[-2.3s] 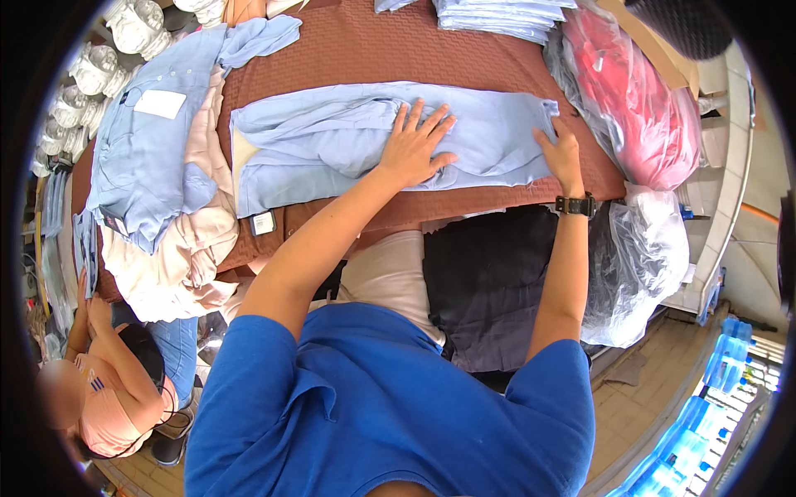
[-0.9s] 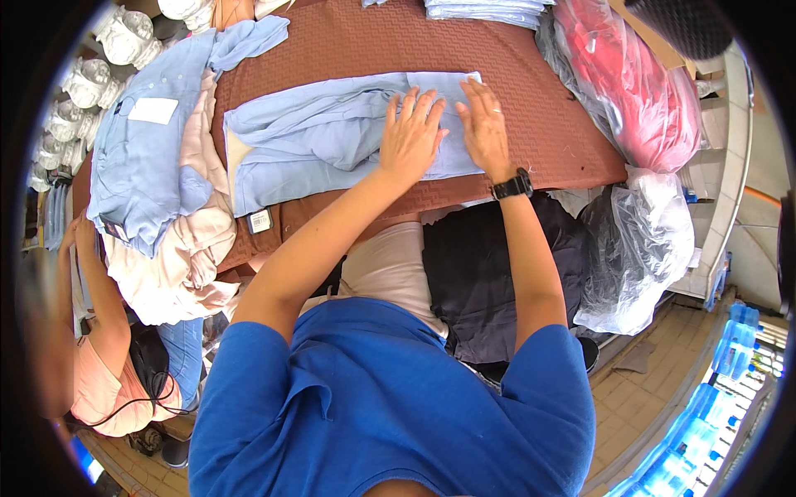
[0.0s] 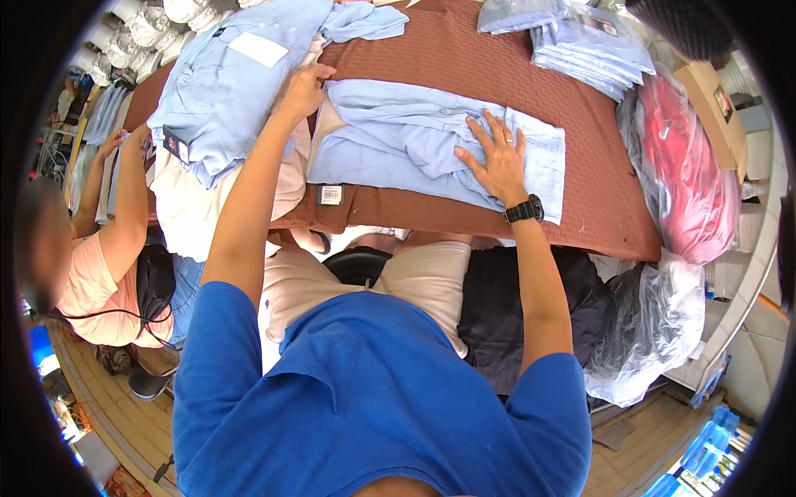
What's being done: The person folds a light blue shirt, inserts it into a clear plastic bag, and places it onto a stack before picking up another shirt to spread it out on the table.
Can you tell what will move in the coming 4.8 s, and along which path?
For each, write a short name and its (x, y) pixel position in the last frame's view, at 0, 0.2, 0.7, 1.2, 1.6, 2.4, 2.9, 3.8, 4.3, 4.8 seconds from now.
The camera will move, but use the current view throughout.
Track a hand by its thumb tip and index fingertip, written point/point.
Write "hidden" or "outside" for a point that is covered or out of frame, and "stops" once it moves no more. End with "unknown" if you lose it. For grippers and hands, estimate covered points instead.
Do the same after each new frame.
light blue shirt: (435, 147) (437, 147) (440, 145) (445, 144) (444, 143) (389, 143) (386, 132) (381, 136) (387, 136) (387, 136)
left hand: (319, 84)/(332, 70) (344, 83)/(347, 75) (407, 130)/(408, 104) (448, 152)/(460, 114) (515, 185)/(524, 154) (380, 58)/(412, 85) (354, 99)/(368, 108) (352, 74)/(343, 61) (389, 86)/(383, 83) (374, 74)/(371, 73)
right hand: (458, 152)/(472, 120) (461, 154)/(475, 121) (458, 155)/(477, 117) (550, 146)/(577, 147) (555, 171)/(564, 174) (378, 98)/(386, 92) (446, 110)/(450, 91) (429, 94)/(437, 78) (432, 87)/(437, 86) (428, 87)/(435, 86)

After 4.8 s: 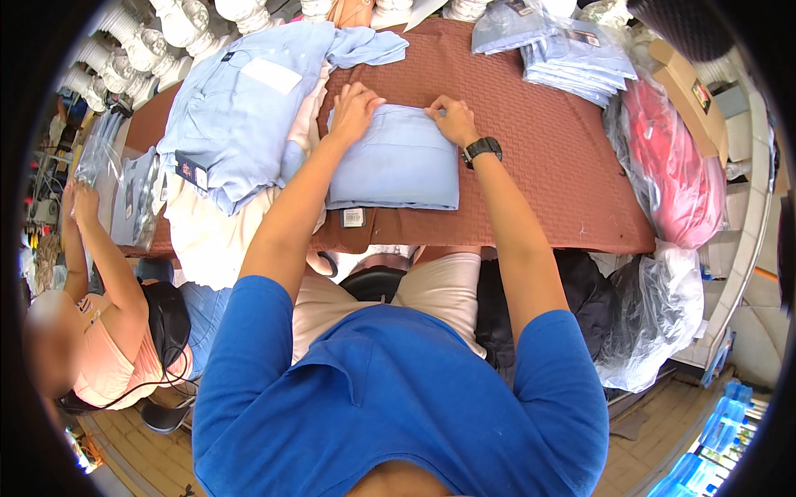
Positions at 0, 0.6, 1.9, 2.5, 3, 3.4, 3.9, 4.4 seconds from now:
light blue shirt: (394, 159) (386, 155) (402, 138) (439, 140) (435, 141) (435, 139) (434, 142) (432, 146)
left hand: (378, 100)/(374, 99) (335, 149)/(320, 139) (347, 164)/(330, 147) (381, 184)/(395, 180) (389, 178)/(388, 175) (396, 117)/(380, 111) (404, 86)/(393, 81) (394, 79)/(390, 69)
right hand: (429, 110)/(435, 108) (401, 154)/(400, 125) (382, 75)/(386, 65) (493, 205)/(483, 195) (472, 184)/(474, 166) (486, 134)/(491, 128) (484, 99)/(493, 95) (484, 103)/(492, 93)

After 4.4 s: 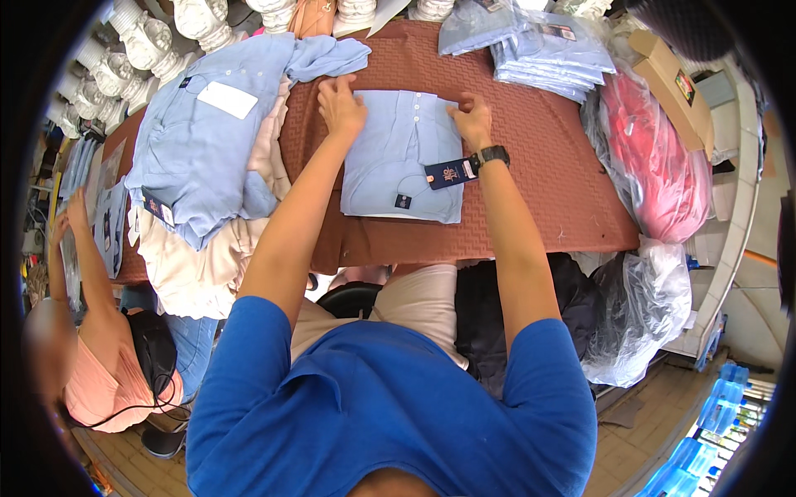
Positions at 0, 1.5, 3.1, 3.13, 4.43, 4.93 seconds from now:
left hand: (358, 88)/(354, 77) (407, 89)/(389, 93) (341, 183)/(333, 168) (342, 179)/(335, 164) (358, 116)/(346, 110) (353, 163)/(337, 155)
right hand: (455, 107)/(464, 95) (451, 105)/(454, 101) (465, 157)/(471, 158) (461, 156)/(467, 158) (448, 151)/(458, 152) (430, 162)/(437, 160)

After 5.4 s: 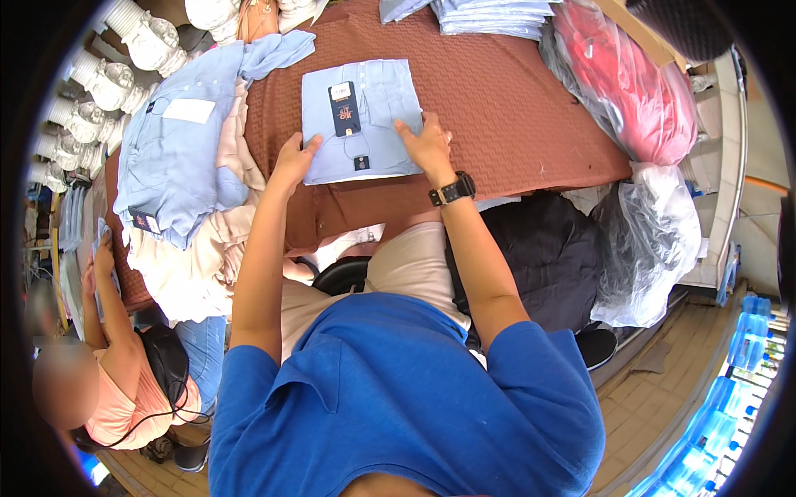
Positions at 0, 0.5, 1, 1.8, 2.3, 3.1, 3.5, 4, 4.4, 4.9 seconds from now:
left hand: (321, 138)/(313, 140) (319, 141)/(300, 132) (401, 157)/(398, 123) (397, 149)/(391, 115) (303, 148)/(293, 145) (310, 93)/(321, 106) (309, 98)/(318, 114) (314, 118)/(309, 120) (315, 124)/(301, 116) (380, 155)/(371, 113)
right hand: (395, 126)/(422, 121) (406, 118)/(420, 115) (426, 116)/(426, 112) (403, 113)/(412, 109) (408, 106)/(401, 116) (403, 104)/(403, 114) (402, 101)/(401, 114) (401, 105)/(411, 111) (405, 109)/(419, 103) (371, 97)/(374, 75)

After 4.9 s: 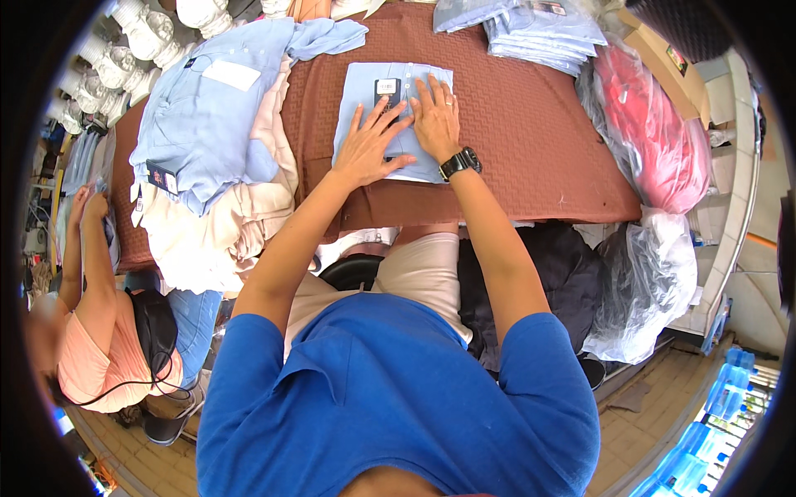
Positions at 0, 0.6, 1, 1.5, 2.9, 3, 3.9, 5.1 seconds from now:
light blue shirt: (393, 122) (394, 124) (394, 125) (399, 120) (404, 146) (403, 147) (409, 142) (398, 149)
left hand: (414, 159)/(412, 117) (417, 163)/(408, 127) (418, 165)/(410, 127) (420, 161)/(417, 120) (358, 182)/(349, 178) (363, 191)/(343, 175) (425, 217)/(423, 165) (351, 4)/outside
right hand: (413, 101)/(420, 81) (397, 95)/(398, 74) (397, 98)/(399, 81) (512, 7)/outside (450, 175)/(472, 168) (447, 179)/(472, 166) (505, 16)/outside (403, 7)/outside

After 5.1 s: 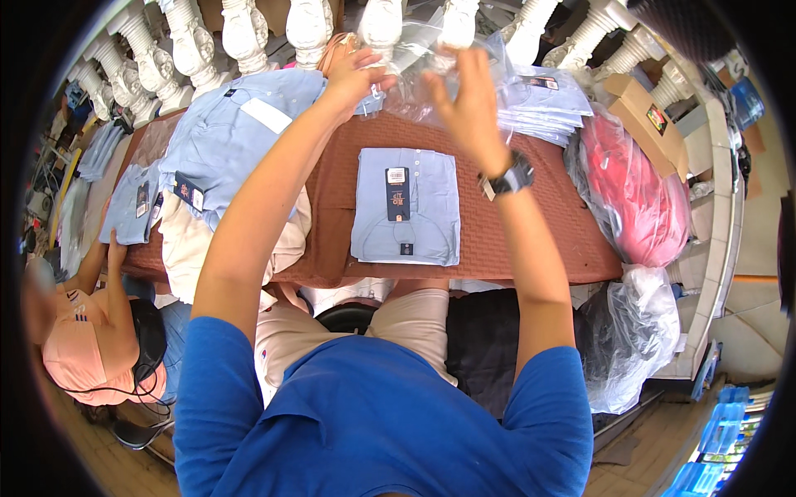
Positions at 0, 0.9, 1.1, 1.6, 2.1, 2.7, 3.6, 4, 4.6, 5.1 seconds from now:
clear plastic bag: (423, 68) (386, 120) (391, 115) (384, 113) (384, 116) (388, 112) (414, 122) stops
left hand: (387, 72)/(379, 53) (402, 171)/(397, 159) (387, 137)/(384, 137) (384, 117)/(382, 122) (386, 110)/(384, 116) (392, 114)/(388, 116) (454, 152)/(454, 145) (453, 155)/(458, 146) (453, 166)/(459, 156) (451, 178)/(459, 169)
right hand: (432, 85)/(442, 59) (433, 152)/(428, 153) (451, 156)/(464, 165) (431, 172)/(439, 173) (440, 179)/(438, 176) (448, 185)/(446, 177) (452, 166)/(441, 160) (445, 161)/(444, 157) (450, 168)/(445, 164) (449, 173)/(445, 165)

